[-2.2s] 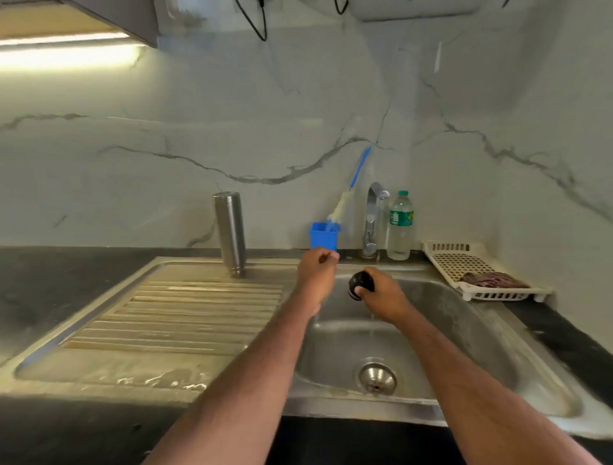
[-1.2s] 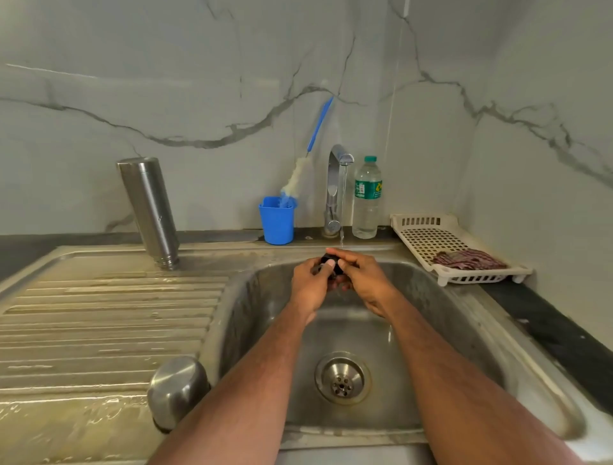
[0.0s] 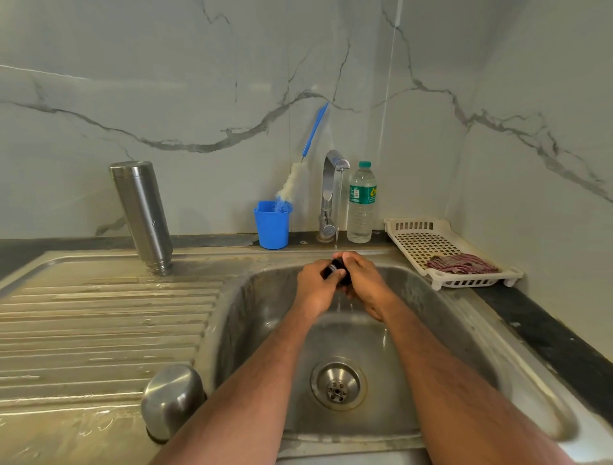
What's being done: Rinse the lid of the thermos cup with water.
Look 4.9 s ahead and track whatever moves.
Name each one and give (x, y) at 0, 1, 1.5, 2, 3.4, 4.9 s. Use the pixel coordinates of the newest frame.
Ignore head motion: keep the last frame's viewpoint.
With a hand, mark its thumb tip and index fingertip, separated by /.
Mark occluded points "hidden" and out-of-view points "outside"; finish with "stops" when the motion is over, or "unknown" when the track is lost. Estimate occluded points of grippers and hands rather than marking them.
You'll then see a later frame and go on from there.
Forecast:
black thermos stopper: (337, 271) (333, 261) (332, 259) (335, 265) stops
left hand: (340, 270)/(341, 267) (330, 273)/(327, 256) (333, 261)/(332, 261) (328, 261)/(331, 261) (322, 258)/(336, 262) (324, 264)/(325, 252)
right hand: (346, 256)/(332, 257) (335, 259)/(332, 256) (339, 267)/(331, 245) (336, 265)/(330, 254) (326, 272)/(328, 255) (336, 260)/(339, 257)

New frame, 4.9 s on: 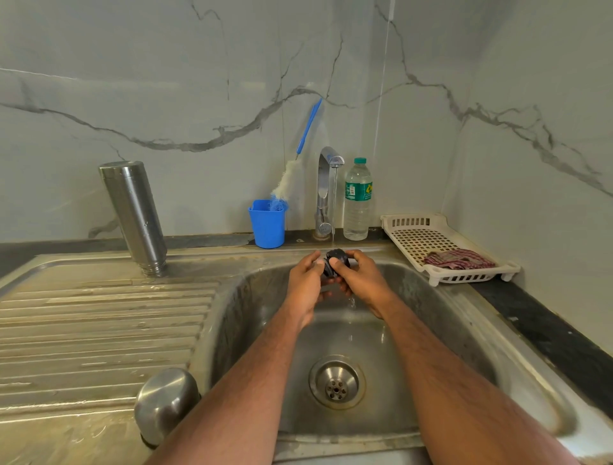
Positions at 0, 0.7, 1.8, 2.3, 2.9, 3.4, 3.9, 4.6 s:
left hand: (320, 262)/(321, 250) (316, 257)/(332, 268) (315, 258)/(330, 268) (318, 258)/(329, 262) (323, 258)/(324, 254) (337, 270)/(332, 257) (331, 274)/(333, 268) (332, 269)/(336, 262)
right hand: (332, 258)/(336, 254) (330, 261)/(328, 240) (325, 266)/(331, 249) (328, 262)/(329, 242) (335, 254)/(335, 264) (340, 252)/(333, 261) (329, 263)/(322, 250) (331, 261)/(328, 251)

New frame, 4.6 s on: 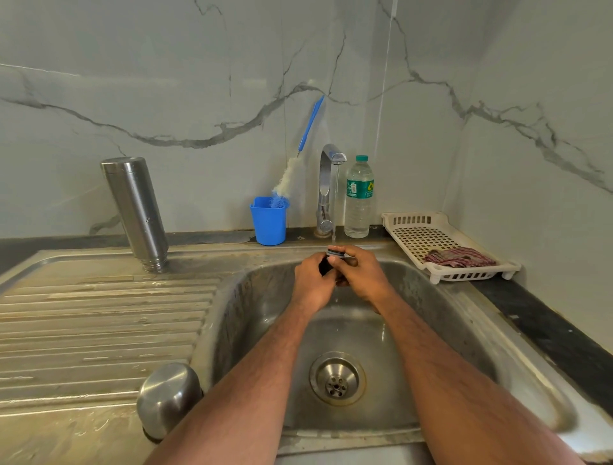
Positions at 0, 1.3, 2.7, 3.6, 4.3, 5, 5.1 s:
left hand: (333, 266)/(337, 259) (333, 265)/(336, 252) (326, 277)/(317, 248) (326, 269)/(322, 253) (329, 269)/(326, 254) stops
right hand: (332, 259)/(330, 248) (331, 258)/(325, 250) (341, 262)/(339, 251) (339, 256)/(337, 248) (347, 273)/(338, 248) (335, 269)/(335, 249) (336, 270)/(335, 250)

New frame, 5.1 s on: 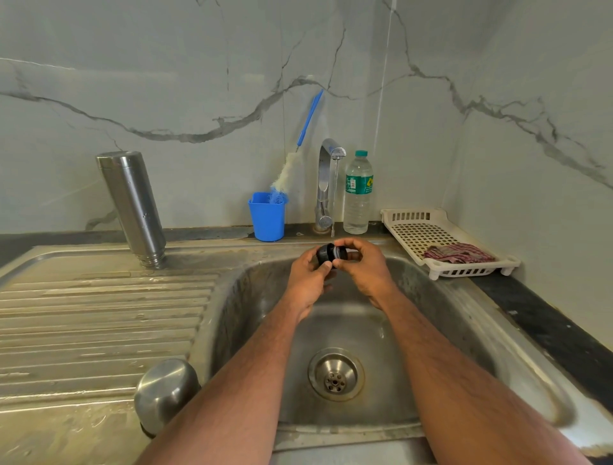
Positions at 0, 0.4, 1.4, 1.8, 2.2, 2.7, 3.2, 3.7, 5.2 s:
left hand: (329, 264)/(327, 248) (324, 265)/(317, 245) (328, 254)/(330, 251) (334, 258)/(335, 252) (325, 256)/(333, 261) (325, 254)/(332, 261) (321, 255)/(331, 265) (329, 261)/(329, 260) (318, 252)/(329, 258)
right hand: (335, 266)/(334, 246) (335, 266)/(344, 256) (324, 273)/(325, 248) (323, 272)/(327, 255) (321, 266)/(325, 248) (318, 274)/(327, 243) (323, 266)/(328, 242) (334, 256)/(324, 241) (330, 250)/(328, 241)

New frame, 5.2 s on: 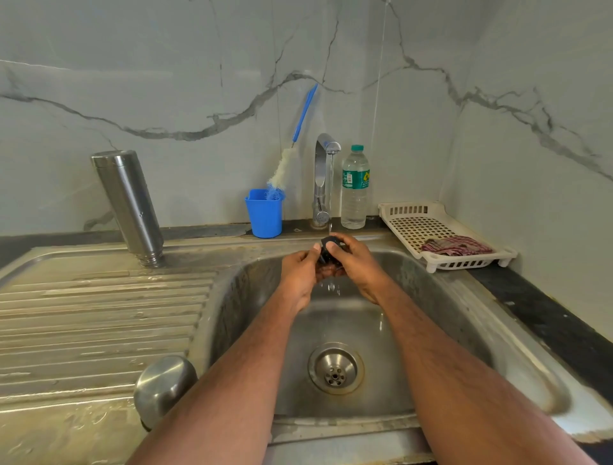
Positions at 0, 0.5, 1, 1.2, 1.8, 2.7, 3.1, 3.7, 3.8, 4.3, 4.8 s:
black thermos stopper: (330, 250) (333, 252) (325, 252) (323, 253) (326, 255) (325, 255) (335, 252) (329, 256) (329, 255) (320, 261) (290, 254)
left hand: (316, 247)/(326, 254) (318, 265)/(323, 256) (330, 264)/(327, 243) (330, 259)/(329, 249) (315, 249)/(326, 259) (309, 254)/(324, 262) (311, 263)/(316, 263) (318, 267)/(324, 263) (317, 268)/(323, 265) (293, 261)/(294, 263) (231, 268)/(233, 270)
right hand: (327, 245)/(326, 237) (319, 262)/(332, 240) (318, 253)/(328, 243) (327, 248)/(322, 238) (326, 256)/(333, 244) (321, 263)/(328, 241) (330, 256)/(334, 242) (324, 260)/(333, 245) (323, 268)/(335, 246) (316, 269)/(322, 244) (281, 267)/(287, 243)

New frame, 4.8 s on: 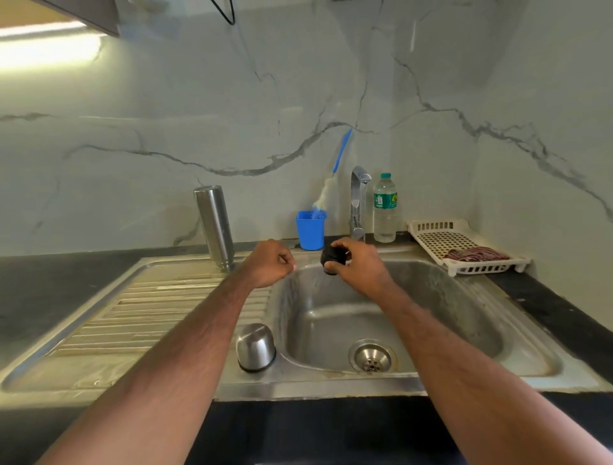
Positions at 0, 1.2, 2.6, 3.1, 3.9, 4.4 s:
black thermos stopper: (334, 258) (245, 259) stops
steel thermos cup lid: (256, 346) (256, 346) (290, 303) (356, 268) (361, 267) (356, 259)
left hand: (291, 268)/(292, 269) (213, 282)/(213, 288) (254, 304)/(259, 298) (370, 284)/(352, 267) (359, 258)/(364, 260) (359, 254)/(357, 253)
right hand: (327, 267)/(332, 250) (242, 266)/(246, 248) (289, 313)/(289, 285) (358, 266)/(358, 255) (365, 255)/(359, 246) (366, 251)/(357, 248)

